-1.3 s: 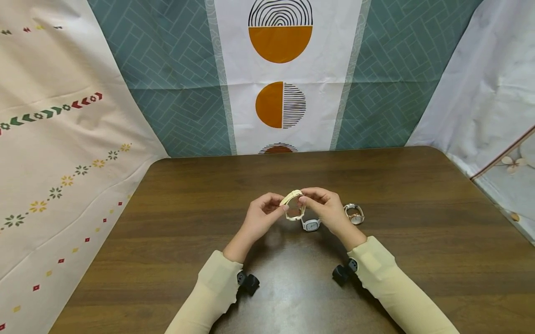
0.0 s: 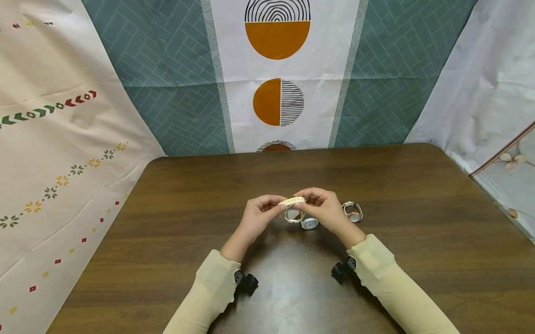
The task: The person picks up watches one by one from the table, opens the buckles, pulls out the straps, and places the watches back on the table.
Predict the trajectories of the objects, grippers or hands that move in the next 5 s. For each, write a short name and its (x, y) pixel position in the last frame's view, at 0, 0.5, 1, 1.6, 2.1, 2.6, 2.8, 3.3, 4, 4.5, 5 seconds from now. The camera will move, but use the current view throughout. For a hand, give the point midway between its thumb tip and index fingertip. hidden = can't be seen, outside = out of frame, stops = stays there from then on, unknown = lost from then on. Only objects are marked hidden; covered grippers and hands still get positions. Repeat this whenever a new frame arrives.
cream-strap watch: (293, 210) (293, 212) (291, 211) (289, 211) (285, 218) stops

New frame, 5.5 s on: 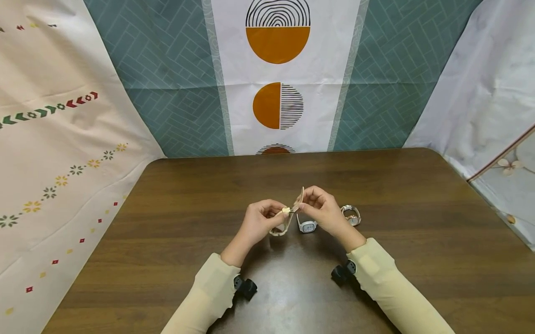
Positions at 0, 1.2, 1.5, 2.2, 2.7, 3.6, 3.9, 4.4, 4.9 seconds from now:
right hand: (297, 204) (293, 204) (290, 207) (288, 209) (290, 206) (284, 215) stops

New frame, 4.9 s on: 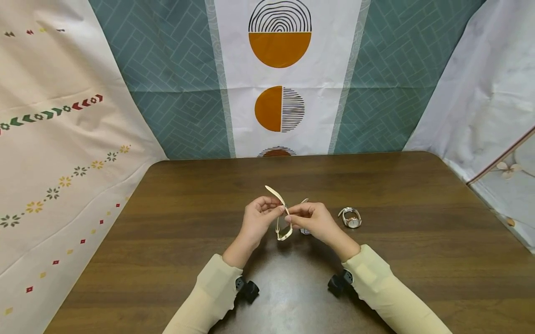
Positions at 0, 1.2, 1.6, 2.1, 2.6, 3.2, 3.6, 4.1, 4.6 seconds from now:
cream-strap watch: (284, 224) (281, 221) (278, 217) (278, 213) (276, 212) (267, 216) (263, 220) (262, 226) (264, 228)
left hand: (279, 207) (272, 199) (266, 194) (261, 191) (261, 193) (253, 197) (251, 201) (253, 205) (253, 206)
right hand: (283, 217) (283, 219) (284, 219) (286, 215) (285, 207) (276, 211) (270, 218) (269, 223) (268, 226)

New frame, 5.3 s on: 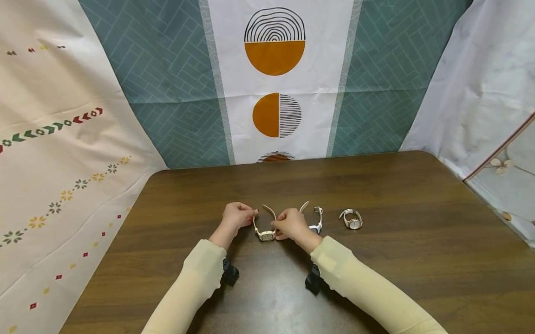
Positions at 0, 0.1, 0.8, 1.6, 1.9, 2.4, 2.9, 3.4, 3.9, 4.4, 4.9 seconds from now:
round rose-gold watch with white strap: (352, 220) (352, 220) (352, 220) (352, 220) (352, 220) (352, 220) (353, 219) (354, 219) (354, 217) (345, 201) (325, 199)
left hand: (253, 213) (253, 213) (249, 208) (310, 197) (327, 198) (345, 212) unknown
right hand: (270, 225) (270, 225) (276, 215) (339, 187) (351, 191) (360, 204) (357, 214) (355, 216) (355, 213) (348, 197) (327, 195)

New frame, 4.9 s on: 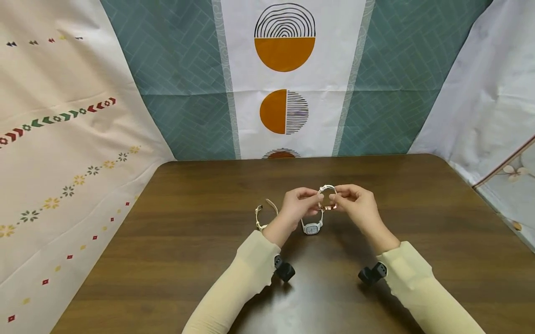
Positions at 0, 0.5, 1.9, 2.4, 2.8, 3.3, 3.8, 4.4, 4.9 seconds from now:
round rose-gold watch with white strap: (328, 198) (316, 210) (313, 215) (314, 215) (313, 214) (314, 219) stops
left hand: (320, 196) (309, 206) (305, 211) (306, 212) (305, 208) (309, 211) stops
right hand: (330, 194) (317, 203) (314, 209) stops

